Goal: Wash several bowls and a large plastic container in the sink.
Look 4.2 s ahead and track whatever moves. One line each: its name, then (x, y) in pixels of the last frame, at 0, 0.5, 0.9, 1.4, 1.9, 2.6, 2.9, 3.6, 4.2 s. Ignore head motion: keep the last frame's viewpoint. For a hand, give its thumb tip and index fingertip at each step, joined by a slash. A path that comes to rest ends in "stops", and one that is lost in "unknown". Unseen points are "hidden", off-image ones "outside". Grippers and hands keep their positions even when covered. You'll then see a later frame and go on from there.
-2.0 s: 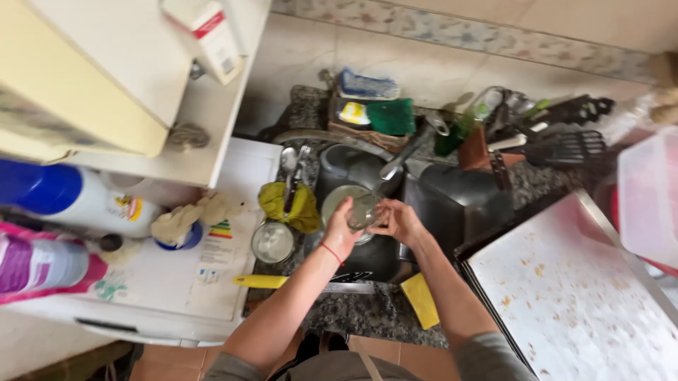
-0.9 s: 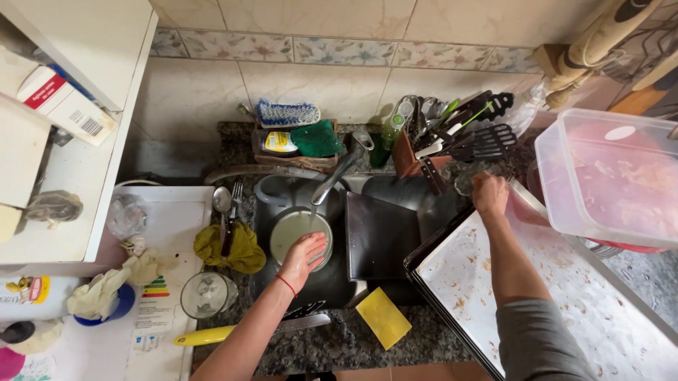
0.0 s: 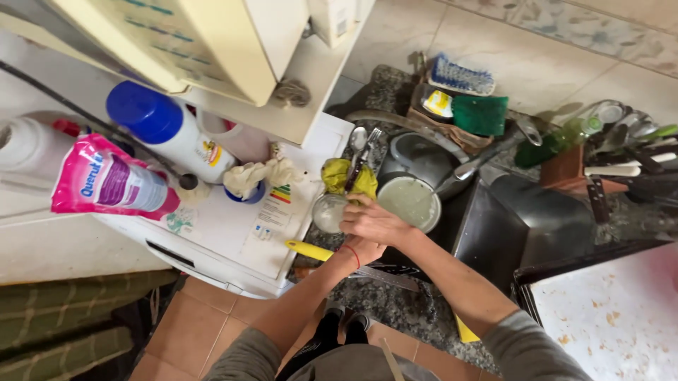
tall clear drinking glass: (332, 213) (422, 184) (435, 191) (414, 198) (439, 181) (431, 186) (447, 175) (425, 184) (434, 180)
left hand: (387, 240)/(388, 224) (415, 187)/(418, 176) (438, 172)/(431, 181) (421, 219)/(408, 182) (397, 189)/(395, 188) (433, 202)/(426, 176) (452, 184)/(435, 155) (399, 186)/(403, 188) (394, 183)/(399, 185)
right hand: (357, 232)/(351, 229) (424, 191)/(424, 193) (454, 177)/(449, 180) (420, 190)/(415, 191) (432, 207)/(431, 204) (439, 162)/(438, 177) (455, 161)/(450, 169) (427, 199)/(426, 194) (430, 196)/(430, 192)

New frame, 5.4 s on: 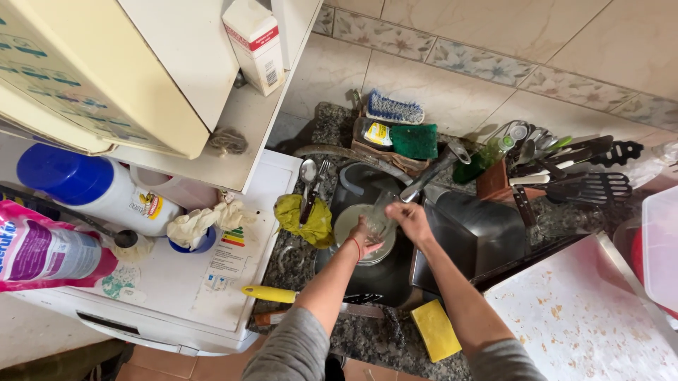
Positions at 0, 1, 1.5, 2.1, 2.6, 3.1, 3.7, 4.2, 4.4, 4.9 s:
tall clear drinking glass: (379, 217) (376, 226) (371, 234) (573, 248) (645, 226) (618, 222) (583, 213) stops
dark-handled fork: (312, 194) (312, 194) (312, 194) (312, 194) (312, 194) (312, 194) (312, 194) (312, 194) (314, 170) (346, 200)
metal spoon: (307, 180) (307, 180) (307, 180) (307, 180) (307, 180) (307, 180) (307, 180) (307, 180) (300, 169) (338, 184)
left hand: (366, 215)/(373, 221) (349, 212)/(365, 214) (370, 209)/(377, 218) (480, 248)/(487, 248) (463, 250)/(467, 252) (457, 244)/(459, 246) (419, 220)/(422, 219) (312, 191)/(305, 185) (313, 186)/(295, 180) (348, 193)/(346, 193)
right hand: (387, 209)/(386, 209) (405, 214)/(397, 222) (381, 234)/(376, 237) (577, 260)/(581, 260) (634, 227)/(639, 232) (605, 225)/(611, 229) (525, 222)/(528, 213) (323, 195)/(323, 189) (315, 190)/(316, 186) (354, 199)/(348, 193)

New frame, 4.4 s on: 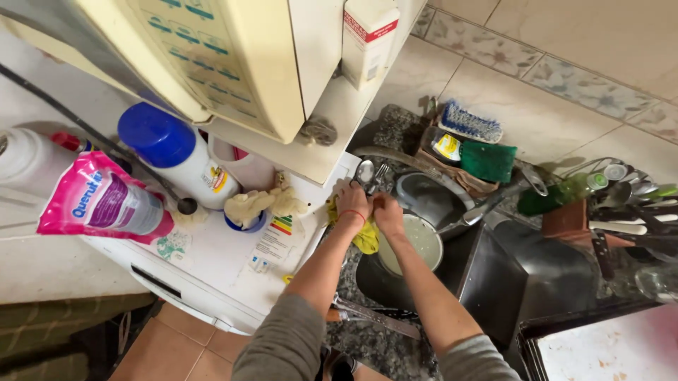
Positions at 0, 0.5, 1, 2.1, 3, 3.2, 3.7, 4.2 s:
dark-handled fork: (376, 180) (404, 218) (430, 235) (435, 232) outside outside outside (656, 214)
metal spoon: (362, 176) (399, 200) (416, 231) (420, 234) (426, 238) (424, 243) (454, 236) (453, 240)
left hand: (372, 196)/(355, 186) (408, 210)/(404, 210) (427, 227)/(434, 229) (430, 228)/(438, 227) (418, 253)/(416, 238) (411, 261)/(411, 241) (441, 241)/(444, 233) (448, 245)/(451, 239)
right hand: (374, 200)/(374, 196) (415, 219)/(409, 211) (451, 237)/(449, 234) (462, 238)/(462, 233) outside outside outside outside

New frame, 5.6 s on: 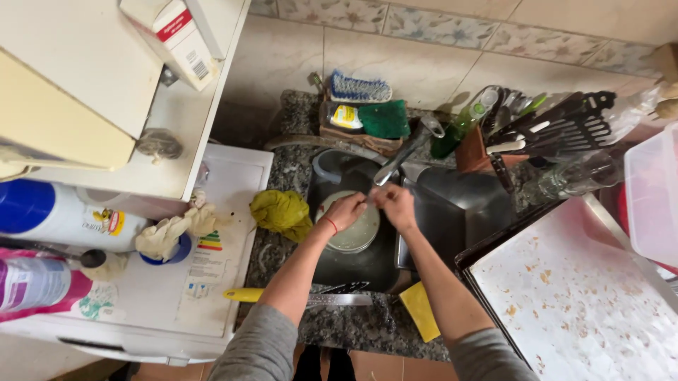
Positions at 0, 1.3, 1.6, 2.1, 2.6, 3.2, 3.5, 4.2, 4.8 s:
metal spoon: (369, 200) (541, 122) (520, 114) hidden hidden hidden hidden hidden hidden
yellow-handled knife: (309, 298) (309, 298) (309, 298) (309, 298) (309, 298) (268, 310) (334, 244) (351, 189) (356, 190)
left hand: (365, 205)/(362, 200) (375, 214)/(375, 213) (380, 212)/(379, 211) (363, 218)/(361, 217) (335, 247)/(333, 246) (300, 290)/(299, 283) (356, 233)/(356, 236) (349, 188)/(354, 189) (351, 190)/(357, 190)
right hand: (372, 194)/(375, 196) (559, 127)/(553, 122) (537, 109)/(537, 112) (493, 146)/(507, 130) (325, 308)/(322, 282) (327, 274)/(325, 271) (359, 218)/(355, 198) (382, 182)/(372, 181) (366, 199)/(366, 183)

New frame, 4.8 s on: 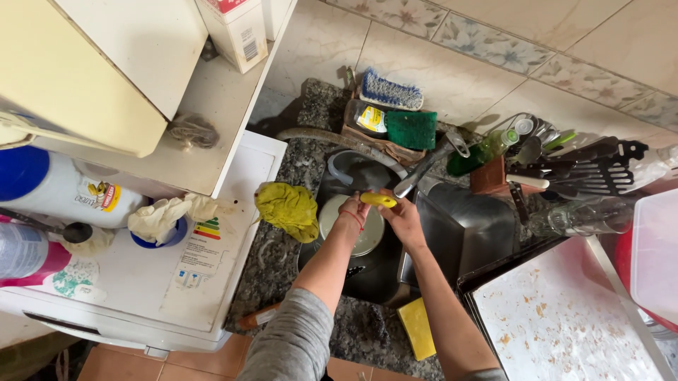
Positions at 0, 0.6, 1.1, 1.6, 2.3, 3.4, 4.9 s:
yellow-handled knife: (371, 198) (379, 203) (465, 213) (640, 181) (562, 167) (568, 155) (568, 155)
wooden-handled knife: (270, 311) (270, 311) (270, 311) (270, 311) (270, 311) (366, 234) (354, 192)
left hand: (356, 191)/(362, 191) (363, 194)/(366, 195) (384, 193)/(387, 195) (391, 204)/(394, 206) (368, 223)/(363, 219) (361, 204)/(361, 205) (348, 192)/(350, 193)
right hand: (379, 207)/(381, 191) (388, 207)/(393, 201) (500, 220)/(501, 207) outside (556, 164)/(613, 166) (395, 255)/(387, 245) (370, 204)/(372, 188)

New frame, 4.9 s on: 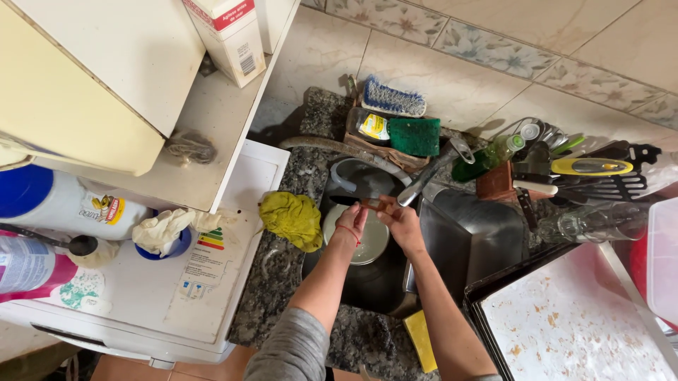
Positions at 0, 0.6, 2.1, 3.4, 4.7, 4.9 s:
wooden-handled knife: (362, 202) (391, 213) (594, 202) (561, 170) stops
yellow sponge: (422, 341) (422, 341) (422, 341) (419, 334) (367, 249) (368, 240)
left hand: (356, 201)/(358, 202) (382, 208)/(382, 208) (372, 216)/(373, 215) (335, 251)/(331, 251) (346, 253)/(342, 240) (349, 269)/(346, 259)
right hand: (379, 215)/(381, 198) (413, 229)/(421, 213) (626, 223)/(645, 209) (419, 338)/(430, 326) (381, 230)/(363, 228) (365, 226)/(357, 222)

